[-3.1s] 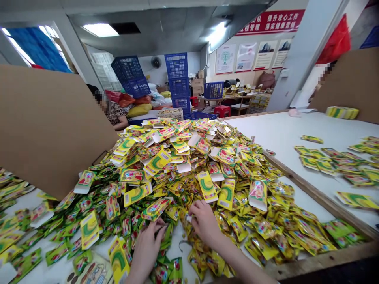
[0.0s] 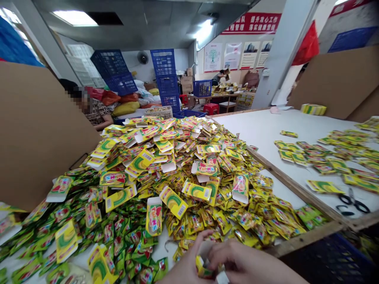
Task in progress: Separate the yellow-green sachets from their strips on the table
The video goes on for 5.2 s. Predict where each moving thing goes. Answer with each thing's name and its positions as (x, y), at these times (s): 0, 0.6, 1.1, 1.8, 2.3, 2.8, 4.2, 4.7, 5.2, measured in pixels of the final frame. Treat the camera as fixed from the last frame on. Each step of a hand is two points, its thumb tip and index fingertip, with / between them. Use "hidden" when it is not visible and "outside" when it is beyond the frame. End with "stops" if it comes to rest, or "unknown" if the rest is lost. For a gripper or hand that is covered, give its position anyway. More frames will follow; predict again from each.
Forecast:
small yellow-green carton: (154, 217) (154, 217) hidden hidden hidden (158, 228) (201, 276) (224, 259) hidden
yellow and green sachets: hidden (208, 217) (191, 225) (186, 211) (209, 198) (202, 212) (209, 261) hidden hidden
left hand: outside/(215, 232) (149, 238)/(144, 233) (168, 225)/(168, 216) (184, 210)/(183, 202) (167, 212)/(157, 208) (160, 233)/(163, 226) unknown
right hand: (218, 272)/outside (221, 224)/(212, 213) (202, 217)/(201, 216) (196, 207)/(194, 194) (210, 200)/(208, 192) (201, 215)/(200, 205) (223, 258)/(215, 272) (244, 253)/(240, 255) (203, 230)/(199, 222)

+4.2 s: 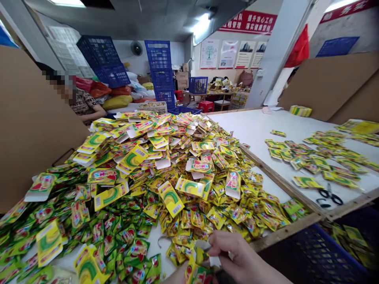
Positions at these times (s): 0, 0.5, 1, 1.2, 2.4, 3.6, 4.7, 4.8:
small yellow-green carton: (194, 270) (217, 253) hidden hidden hidden hidden hidden hidden
small yellow-green carton: (171, 199) (171, 199) (171, 199) (171, 199) (169, 193) (166, 254) (266, 166) hidden
yellow and green sachets: hidden hidden (195, 218) (200, 217) (202, 219) (182, 227) hidden hidden
right hand: (216, 251)/(208, 265) (237, 246)/(232, 248) (197, 225)/(193, 218) (205, 214)/(200, 215) (209, 230)/(197, 218) (200, 230)/(185, 234) (274, 179)/(273, 172) (259, 179)/(259, 169)

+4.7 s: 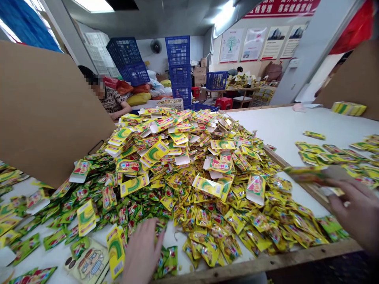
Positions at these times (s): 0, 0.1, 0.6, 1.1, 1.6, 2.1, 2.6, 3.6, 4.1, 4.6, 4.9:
small yellow-green carton: (208, 186) (208, 186) (208, 186) (208, 186) (208, 186) (204, 186) (195, 241) (205, 251) (215, 274) (218, 276) (243, 221)
yellow and green sachets: hidden hidden (214, 219) (195, 227) (216, 225) (238, 227) (227, 207) (213, 242) (220, 256) hidden hidden
left hand: (167, 232)/(163, 226) (155, 233)/(148, 228) (162, 235)/(157, 228) (197, 239)/(196, 213) (208, 212)/(209, 208) (215, 196)/(210, 189) (203, 237)/(205, 221) (219, 274)/(216, 242) outside/(226, 257) outside/(228, 247) (202, 254)/(199, 228)
right hand: (315, 190)/(313, 181) (294, 187)/(294, 176) (214, 216)/(209, 216) (201, 222)/(200, 228) (218, 228)/(213, 224) (240, 230)/(236, 227) (228, 209)/(222, 204) (231, 245)/(220, 249) (241, 265)/(226, 260) outside/(220, 281) (267, 228)/(260, 226)

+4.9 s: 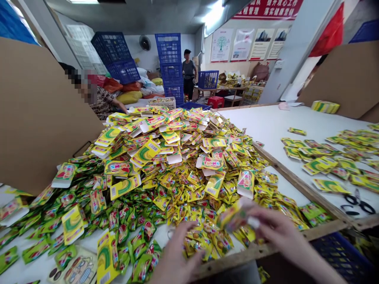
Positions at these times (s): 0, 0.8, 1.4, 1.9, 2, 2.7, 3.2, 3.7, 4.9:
small yellow-green carton: (214, 185) (214, 185) (214, 185) (220, 178) (218, 177) (196, 223) (201, 245) (205, 252) hidden
yellow and green sachets: hidden (212, 223) (203, 220) (236, 216) (240, 218) (206, 210) (205, 230) hidden hidden
left hand: (195, 249)/(192, 225) (178, 218)/(178, 212) (204, 221)/(202, 215) (227, 184)/(212, 170) (224, 185)/(211, 169) (215, 239)/(210, 222) (215, 263)/(210, 263) (215, 282)/(221, 245) (185, 222)/(190, 223)
right hand: (255, 219)/(249, 218) (226, 215)/(215, 215) (205, 222)/(199, 209) (237, 219)/(233, 211) (243, 221)/(239, 212) (215, 214)/(203, 211) (221, 224)/(212, 231) (225, 263)/(211, 264) (211, 220)/(212, 222)

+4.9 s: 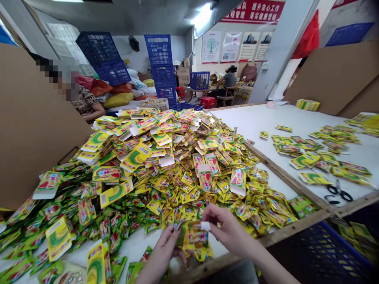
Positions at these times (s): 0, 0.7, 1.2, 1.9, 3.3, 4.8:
small yellow-green carton: (205, 179) (205, 179) (210, 181) (197, 199) (201, 255) (255, 151)
yellow and green sachets: (194, 235) (224, 222) (249, 219) (246, 215) (204, 242) hidden
left hand: (178, 226)/(185, 226) (215, 212)/(216, 206) (210, 179)/(200, 175) (200, 194)/(202, 191) outside/(217, 252) (204, 220)/(211, 211)
right hand: (205, 222)/(206, 224) (220, 222)/(215, 215) (254, 219)/(248, 208) (249, 213)/(244, 202) (219, 247)/(208, 259) (219, 196)/(216, 189)

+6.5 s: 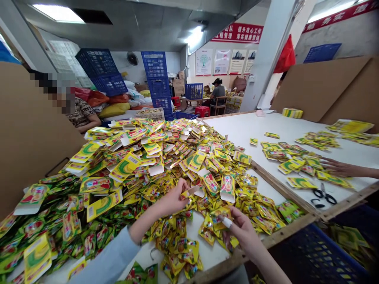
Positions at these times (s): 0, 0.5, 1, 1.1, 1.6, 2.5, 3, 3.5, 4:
small yellow-green carton: (190, 192) (186, 239) (198, 255) (203, 252) hidden hidden hidden hidden hidden
small yellow-green carton: (210, 182) (210, 182) (210, 182) (210, 182) (210, 182) (210, 182) (210, 182) (206, 183) (182, 229)
yellow and green sachets: (221, 218) (191, 223) hidden hidden hidden hidden hidden hidden hidden
yellow and green sachets: hidden hidden hidden hidden hidden (184, 210) (209, 230) (229, 224) (200, 202)
left hand: (189, 201)/(193, 194) (202, 257)/(200, 235) outside/(215, 247) (216, 272)/(215, 234) (185, 204)/(192, 202) (178, 205)/(187, 207) (209, 248)/(209, 210) (207, 182)/(202, 180) (199, 248)/(196, 239)
right hand: (220, 218)/(218, 213) (202, 228)/(188, 230) (210, 260)/(206, 272) (220, 252)/(215, 258) (234, 199)/(227, 190) (190, 204)/(194, 208) (215, 237)/(210, 238) (235, 230)/(228, 217) (203, 210)/(201, 204)

